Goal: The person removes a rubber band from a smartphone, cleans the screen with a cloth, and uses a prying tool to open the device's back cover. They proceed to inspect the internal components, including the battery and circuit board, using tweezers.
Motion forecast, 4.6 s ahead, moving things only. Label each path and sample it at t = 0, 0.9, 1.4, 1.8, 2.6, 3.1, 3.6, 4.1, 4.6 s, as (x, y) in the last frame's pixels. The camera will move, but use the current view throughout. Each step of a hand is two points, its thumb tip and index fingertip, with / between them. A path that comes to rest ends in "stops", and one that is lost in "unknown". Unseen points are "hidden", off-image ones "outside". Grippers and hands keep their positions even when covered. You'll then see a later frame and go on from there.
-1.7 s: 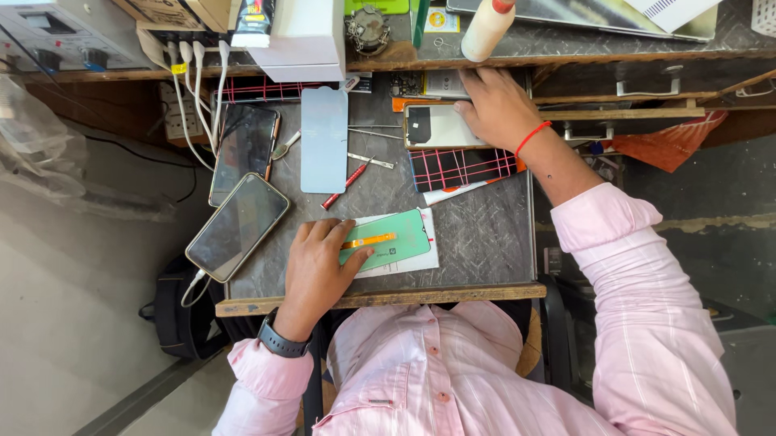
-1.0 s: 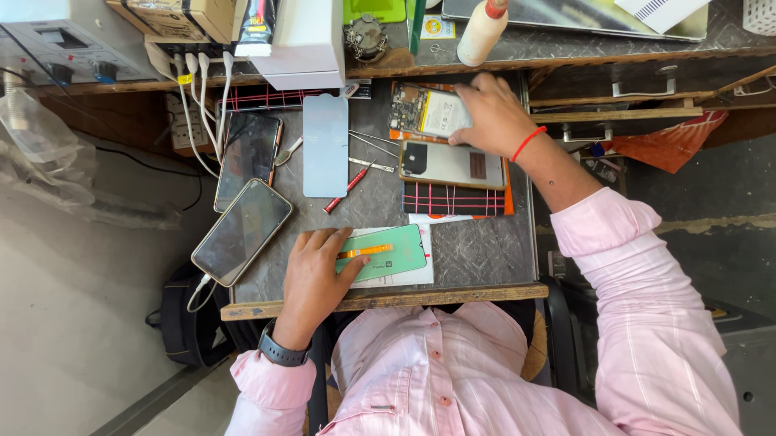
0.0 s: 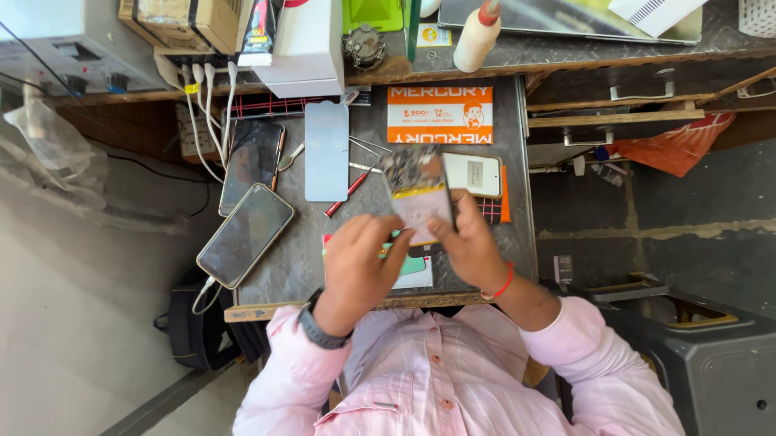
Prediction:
opened smartphone with exposed battery and circuit board: (420, 196) (433, 214) (436, 251) (441, 252) (471, 240) (474, 231) (470, 240) (455, 244) (471, 234)
replacement LCD screen with green back and orange flex cable: (381, 258) (381, 258) (381, 258) (381, 258) (376, 262) (398, 268) (454, 282) (468, 327) (437, 337)
left hand: (407, 234)/(397, 227) (434, 220)/(443, 205) (436, 250)/(434, 244) (424, 263)/(432, 243) (350, 296)/(351, 245) (370, 307)/(358, 249) (410, 346)/(419, 284) (455, 361)/(460, 350) (440, 323)/(439, 282)
right hand: (429, 219)/(430, 198) (444, 241)/(450, 217) (443, 271)/(448, 249) (446, 268)/(448, 245) (471, 258)/(478, 217) (484, 256)/(465, 255) (496, 259)/(483, 258) (523, 235)/(483, 274) (479, 243)/(462, 216)

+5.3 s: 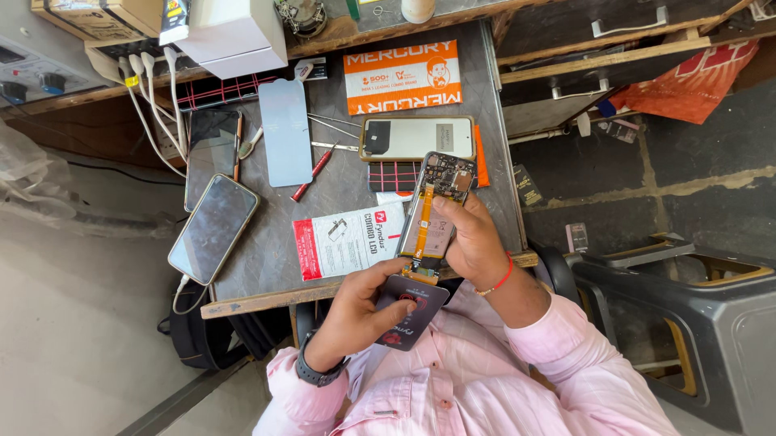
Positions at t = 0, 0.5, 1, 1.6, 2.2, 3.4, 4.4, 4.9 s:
opened smartphone with exposed battery and circuit board: (435, 210) (435, 210) (438, 209) (438, 213) (441, 218) (438, 221) stops
left hand: (408, 307)/(411, 265) (408, 307)/(413, 266) (410, 304)/(411, 266) (412, 305)/(411, 268) (410, 309)/(415, 272) (412, 313)/(419, 278) stops
right hand: (438, 200)/(428, 182) (444, 196)/(426, 180) (446, 195)/(428, 182) (445, 197)/(427, 189) (445, 205)/(432, 189) (435, 210)/(427, 199) (435, 222)/(425, 209) (434, 223)/(431, 209)

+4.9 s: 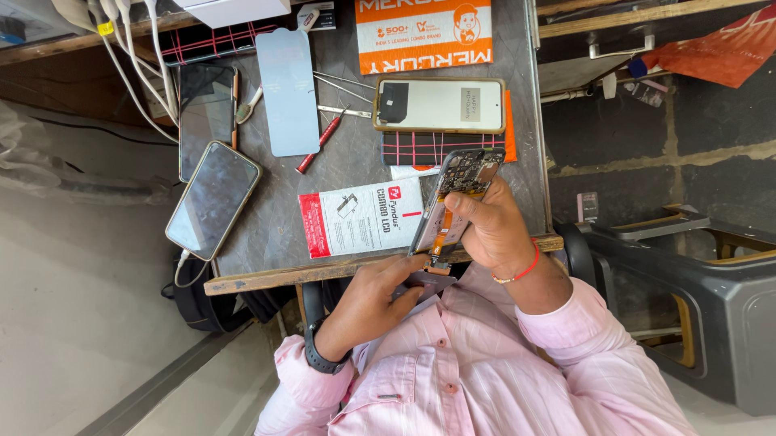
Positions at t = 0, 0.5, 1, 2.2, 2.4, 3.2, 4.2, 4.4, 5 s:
opened smartphone with exposed battery and circuit board: (456, 205) (456, 205) (458, 207) (469, 215) (469, 218) (461, 217) (450, 207) stops
left hand: (418, 294)/(428, 260) (413, 297)/(417, 263) (414, 296)/(419, 263) (411, 295)/(414, 263) (409, 296)/(414, 263) (408, 299)/(411, 266) stops
right hand: (452, 200)/(449, 184) (453, 197)/(454, 186) (453, 208)/(451, 191) (457, 230)/(464, 219) (460, 231)/(467, 221) (463, 219)/(457, 204) (486, 196)/(452, 163) (477, 197)/(449, 168) (472, 203)/(452, 182)

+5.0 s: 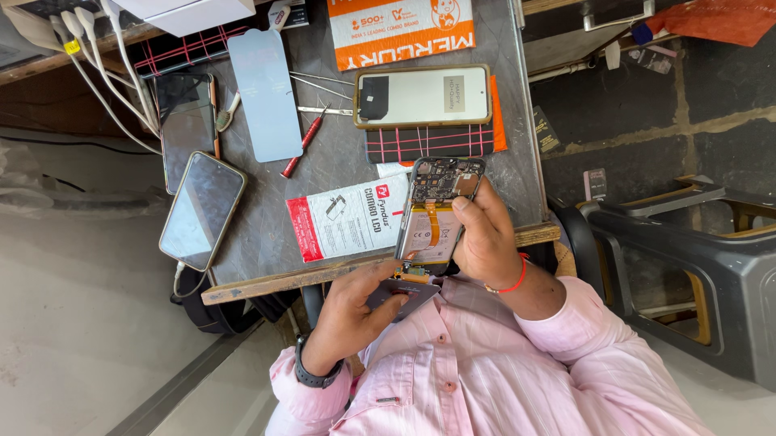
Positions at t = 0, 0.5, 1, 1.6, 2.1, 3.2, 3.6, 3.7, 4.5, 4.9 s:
opened smartphone with exposed battery and circuit board: (439, 212) (437, 216) (436, 217) (437, 218) (441, 219) (441, 218) (444, 219) (446, 219) (427, 216) (418, 234)
replacement LCD screen with green back and orange flex cable: (401, 299) (400, 299) (400, 299) (401, 299) (401, 299) (401, 300) (402, 300) (405, 301) (431, 276) (427, 265)
left hand: (402, 302)/(399, 262) (400, 301)/(396, 263) (399, 299)/(398, 263) (400, 302)/(397, 263) (401, 303)/(398, 263) (402, 302)/(398, 265) (401, 303)/(400, 265) (403, 305)/(402, 270) (433, 283)/(418, 247) (428, 249)/(418, 218)
right hand: (459, 200)/(437, 180) (469, 206)/(442, 181) (460, 210)/(439, 181) (457, 208)/(442, 178) (451, 210)/(445, 181) (452, 205)/(443, 173) (446, 210)/(446, 179) (447, 210)/(447, 178) (453, 187)/(432, 176) (481, 216)/(448, 167)

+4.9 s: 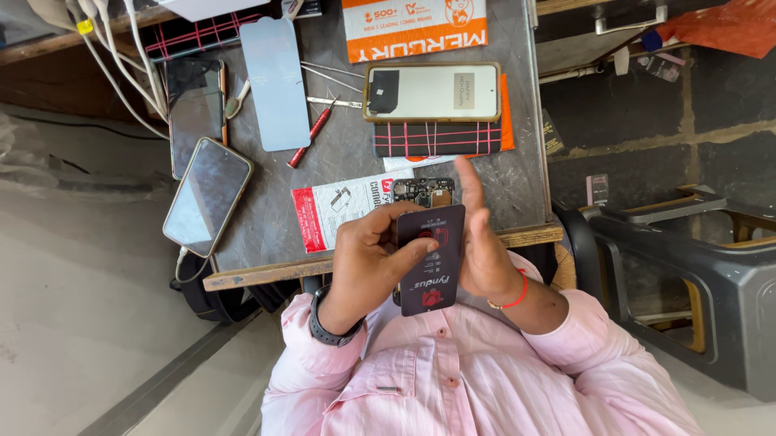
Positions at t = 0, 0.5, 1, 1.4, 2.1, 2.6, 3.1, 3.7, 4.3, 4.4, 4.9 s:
opened smartphone with exposed battery and circuit board: (423, 230) (426, 256) (424, 269) (419, 267) (423, 263) (424, 262) (429, 264) (428, 252) (443, 235) (444, 234) (459, 208)
replacement LCD screen with green back and orange flex cable: (430, 260) (442, 282) (449, 287) (445, 287) (450, 285) (452, 285) (457, 285) (455, 278) (464, 260) (465, 256) (480, 227)
left hand: (433, 244)/(424, 214) (402, 256)/(384, 219) (403, 257)/(403, 217) (399, 251)/(398, 219) (395, 248)/(394, 217) (396, 247)/(395, 216) (402, 252)/(399, 219) (392, 240)/(389, 204) (347, 246)/(338, 220) (335, 241)/(323, 217) (319, 139)/(324, 125)
right hand: (487, 215)/(456, 165) (469, 243)/(442, 245) (477, 236)/(447, 243) (462, 258)/(441, 244) (465, 251)/(452, 236) (465, 251)/(444, 241) (477, 249)/(454, 239) (472, 236)/(447, 228) (476, 210)/(446, 205) (478, 205)/(447, 200) (493, 172)/(460, 169)

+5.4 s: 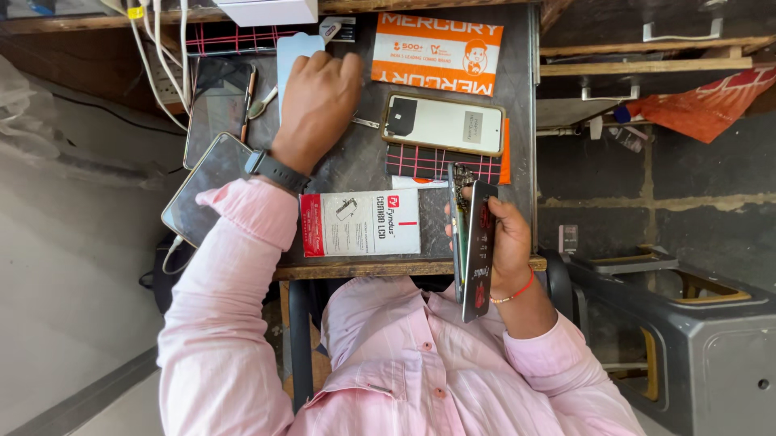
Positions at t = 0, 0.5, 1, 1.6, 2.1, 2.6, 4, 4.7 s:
opened smartphone with exposed battery and circuit board: (461, 230) (460, 231) (459, 235) (465, 239) (463, 243) (458, 243) (458, 246) (454, 248)
replacement LCD screen with green back and orange flex cable: (480, 251) (480, 253) (476, 260) (487, 261) (487, 264) (484, 264) (484, 267) (480, 269)
metal tweezers: (340, 175) (348, 262) (368, 263) (399, 269) stops
left hand: (355, 77)/(351, 74) (388, 248)/(396, 230) (388, 254)/(397, 227) (418, 265)/(413, 251) (421, 257)/(422, 249) (418, 255)/(419, 247) (414, 261)/(419, 250) (412, 264)/(420, 251)
right hand: (495, 199)/(467, 192) (498, 200)/(469, 193) (501, 211)/(469, 203) (504, 205)/(474, 200) (500, 208)/(469, 203) (495, 209)/(465, 205) (493, 212)/(463, 211) (490, 214)/(458, 214)

